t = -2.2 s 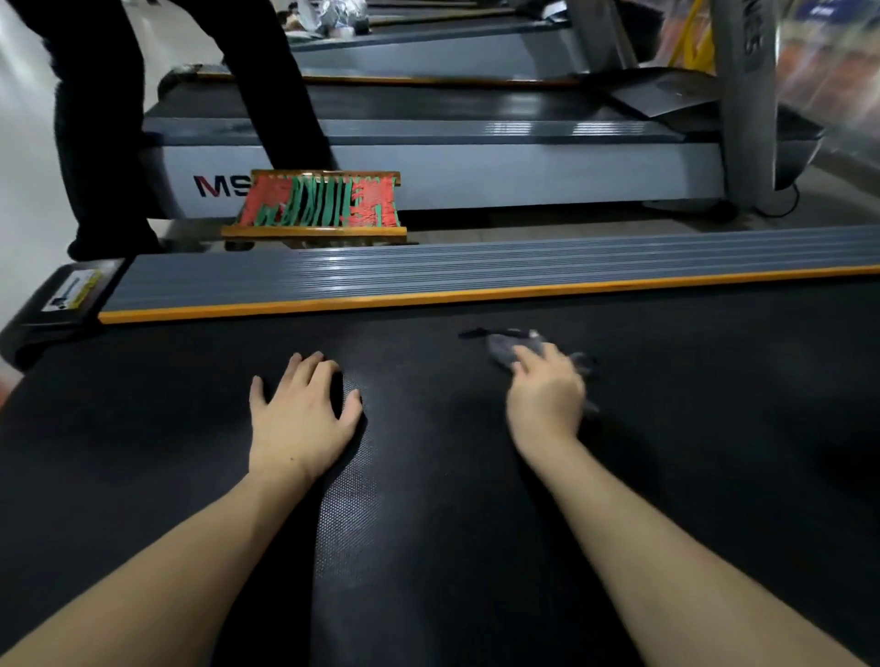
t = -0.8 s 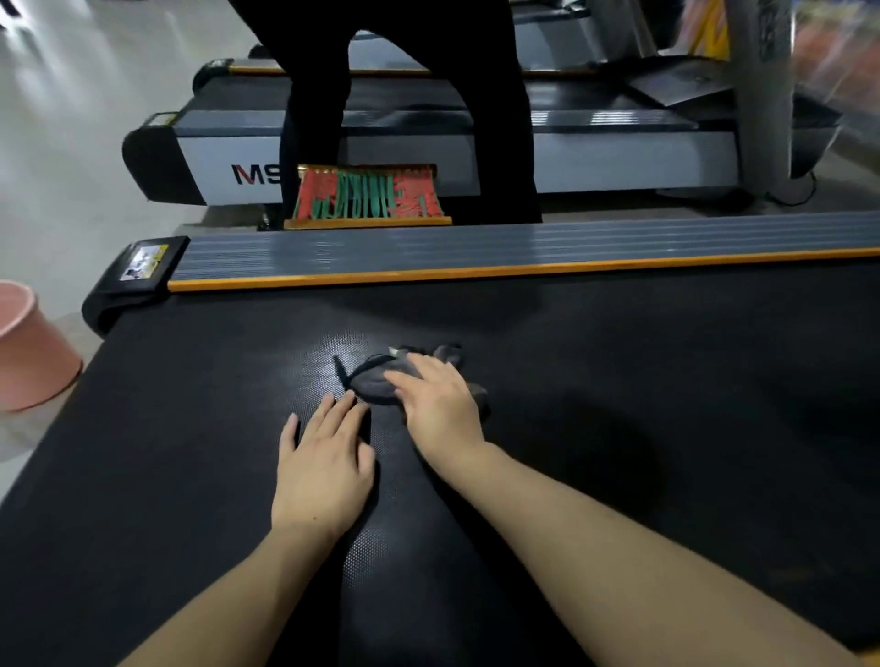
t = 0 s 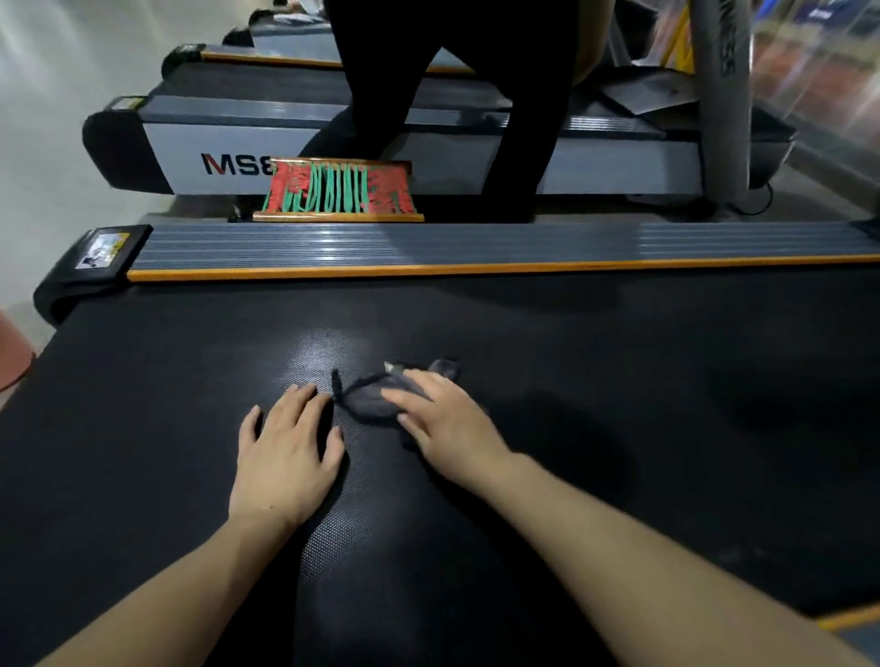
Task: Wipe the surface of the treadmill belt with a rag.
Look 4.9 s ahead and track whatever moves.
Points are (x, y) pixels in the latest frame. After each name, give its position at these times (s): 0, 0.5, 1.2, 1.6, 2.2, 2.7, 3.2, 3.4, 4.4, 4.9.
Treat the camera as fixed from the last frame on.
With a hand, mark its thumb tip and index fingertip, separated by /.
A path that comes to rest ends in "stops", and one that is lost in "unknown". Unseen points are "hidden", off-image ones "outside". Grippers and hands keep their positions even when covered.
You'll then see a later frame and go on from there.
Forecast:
dark gray rag: (396, 393) (522, 378) (573, 380) (391, 419) (484, 403) (568, 415) (435, 458) (597, 430) (457, 453) (611, 470)
left hand: (334, 429)/(323, 399) (333, 426)/(325, 401) (332, 427)/(320, 399) (333, 426)/(319, 396) (344, 503)/(313, 435) (358, 549)/(315, 460) (354, 540)/(313, 445) (354, 539)/(320, 455) (340, 597)/(300, 473) (339, 590)/(309, 488)
right hand: (404, 416)/(392, 394) (526, 392)/(524, 369) (579, 394)/(576, 376) (380, 443)/(378, 414) (458, 429)/(476, 397) (570, 438)/(574, 409) (457, 486)/(441, 449) (597, 454)/(596, 425) (437, 497)/(451, 455) (610, 500)/(612, 467)

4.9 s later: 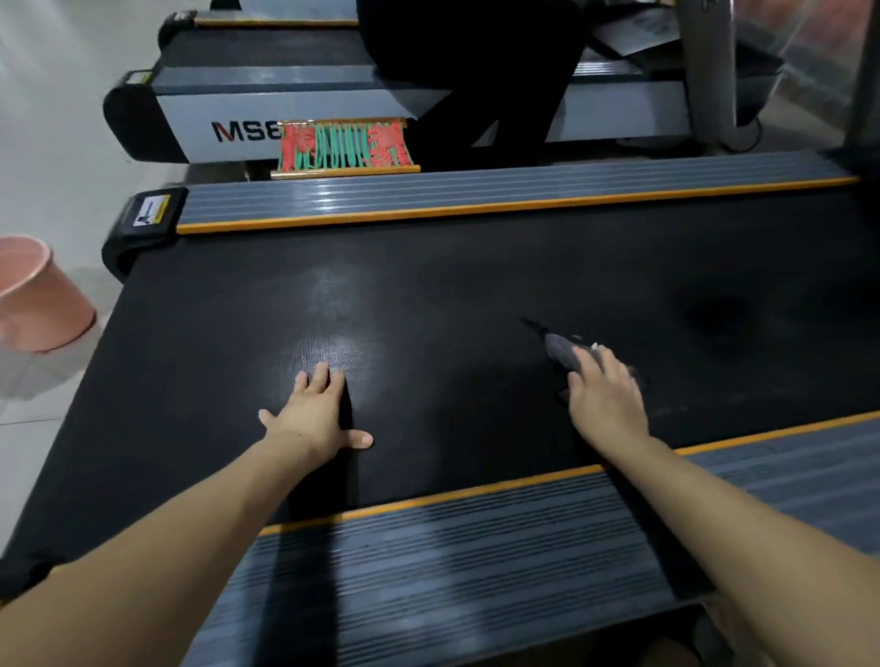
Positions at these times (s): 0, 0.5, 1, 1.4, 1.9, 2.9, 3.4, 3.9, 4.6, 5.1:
dark gray rag: (575, 356) (449, 392) (464, 392) (535, 388) (413, 431) (409, 441) (400, 434) (336, 376) (324, 289) (330, 241)
left hand: (372, 439)/(343, 377) (376, 481)/(351, 405) (375, 481)/(352, 407) (367, 495)/(354, 419) (356, 482)/(335, 438) (343, 475)/(336, 444) (335, 467)/(336, 442) (258, 405)/(258, 379) (238, 319)/(237, 299) (246, 295)/(238, 273)
right hand: (573, 376)/(577, 356) (457, 410)/(451, 379) (461, 423)/(454, 388) (545, 410)/(532, 380) (422, 458)/(399, 424) (420, 463)/(395, 426) (407, 451)/(386, 420) (337, 389)/(325, 364) (323, 297)/(319, 280) (331, 246)/(330, 236)

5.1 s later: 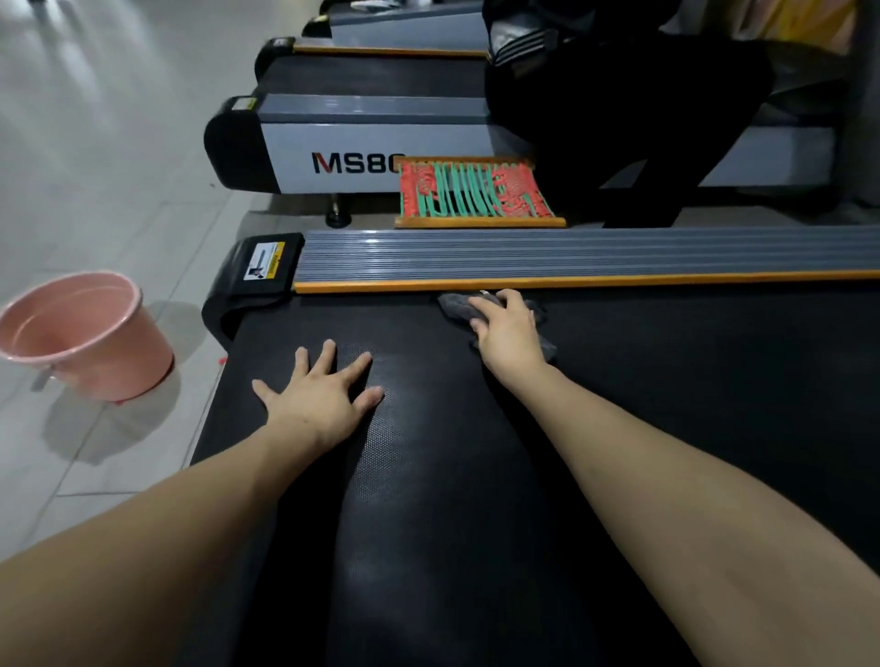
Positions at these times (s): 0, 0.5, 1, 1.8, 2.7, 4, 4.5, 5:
dark gray rag: (476, 311) (515, 314) (360, 318) (416, 314) (519, 327) (526, 356) (340, 393) (440, 378)
left hand: (384, 384)/(369, 349) (380, 384)/(368, 350) (329, 392)/(320, 357) (292, 408)/(293, 384) (298, 409)/(290, 385) (298, 410)/(287, 393) (270, 429)/(276, 410) (302, 527)/(266, 420)
right hand: (478, 319)/(474, 303) (515, 321)/(516, 306) (369, 326)/(365, 316) (430, 321)/(425, 312) (521, 338)/(524, 323) (535, 373)/(535, 349) (361, 407)/(348, 383) (424, 411)/(451, 366)

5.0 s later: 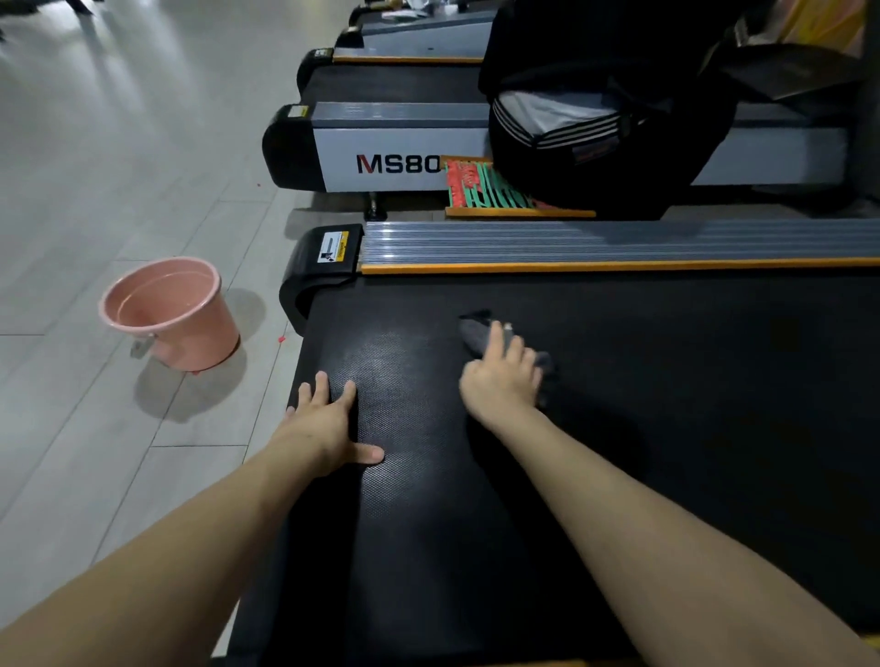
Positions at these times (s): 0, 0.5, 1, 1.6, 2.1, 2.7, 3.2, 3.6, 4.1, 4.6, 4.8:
dark gray rag: (490, 341) (416, 346) (557, 348) (425, 370) (506, 360) (581, 381) (410, 402) (596, 394) (439, 429) (502, 391) (401, 412)
left hand: (384, 453)/(348, 373) (383, 453)/(349, 372) (385, 454)/(350, 374) (384, 452)/(349, 373) (383, 449)/(346, 380) (375, 498)/(338, 408) (371, 495)/(335, 408) (373, 497)/(336, 410) (366, 532)/(334, 433) stops
right hand: (478, 367)/(498, 332) (399, 368)/(404, 333) (561, 360)/(554, 351) (424, 390)/(418, 370) (491, 386)/(500, 361) (582, 402)/(581, 380) (420, 426)/(407, 401) (578, 413)/(590, 388) (458, 458)/(442, 433) (485, 422)/(495, 393) (400, 446)/(392, 417)

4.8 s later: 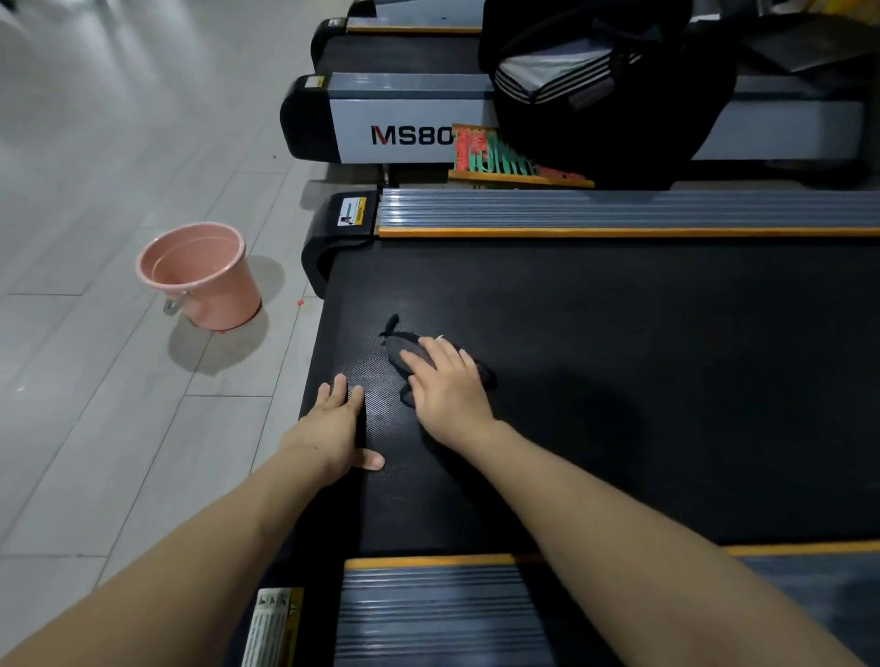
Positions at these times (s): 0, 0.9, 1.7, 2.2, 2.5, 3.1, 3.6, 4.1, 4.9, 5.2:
dark gray rag: (415, 358) (405, 402) (406, 398) (638, 405) (534, 409) (582, 425) (494, 426) (639, 428) (567, 455) (440, 484)
left hand: (379, 458)/(354, 375) (366, 484)/(341, 419) (354, 492)/(336, 424) (410, 484)/(394, 429) (366, 490)/(352, 440) (404, 497)/(387, 464) (379, 513)/(366, 474) (412, 509)/(398, 463) (390, 530)/(390, 495) (349, 535)/(350, 499)
right hand: (415, 386)/(407, 362) (412, 427)/(400, 402) (397, 429)/(396, 399) (632, 429)/(636, 402) (511, 439)/(526, 407) (590, 454)/(577, 420) (478, 472)/(489, 422) (634, 462)/(638, 422) (575, 503)/(562, 452) (449, 506)/(420, 482)

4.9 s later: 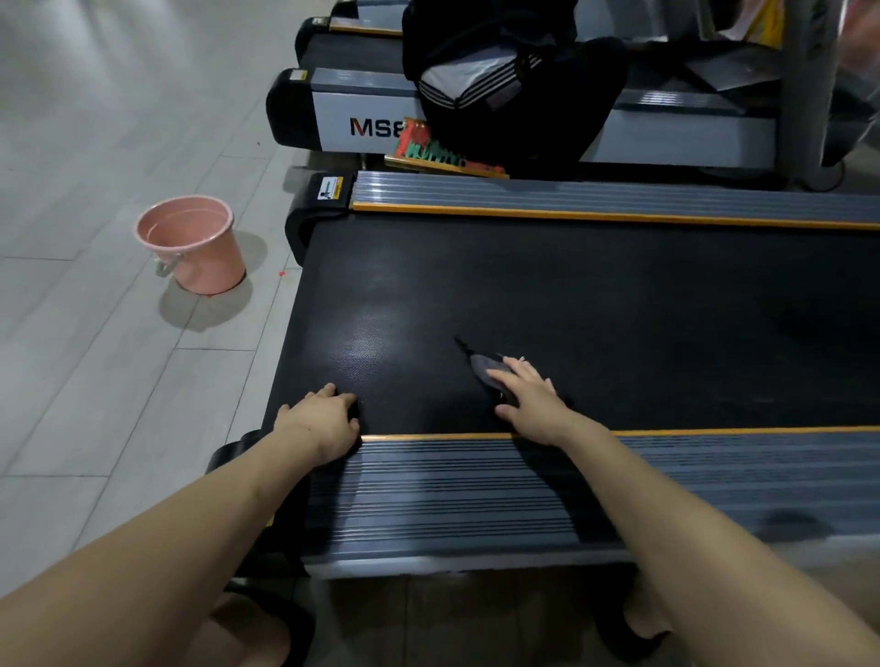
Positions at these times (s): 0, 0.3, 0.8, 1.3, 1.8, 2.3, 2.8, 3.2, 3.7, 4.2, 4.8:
dark gray rag: (494, 373) (394, 390) (379, 402) (343, 397) (353, 409) (345, 374) (341, 258) (333, 244) (336, 224) (312, 236) (302, 240)
left hand: (354, 417)/(355, 399) (322, 417)/(323, 398) (304, 401)/(305, 387) (276, 401)/(277, 385) (252, 397)/(252, 373) (277, 380)/(280, 360) (301, 312)/(299, 290) (306, 314)/(306, 288) (301, 320)/(307, 292) (310, 307)/(305, 280) (250, 308)/(258, 302)
right hand: (498, 407)/(491, 372) (401, 405)/(379, 388) (393, 413)/(365, 407) (360, 407)/(335, 402) (368, 420)/(348, 418) (355, 380)/(338, 376) (345, 259)/(337, 256) (338, 240)/(335, 237) (341, 225)/(337, 220) (318, 237)/(313, 234) (300, 232)/(300, 236)

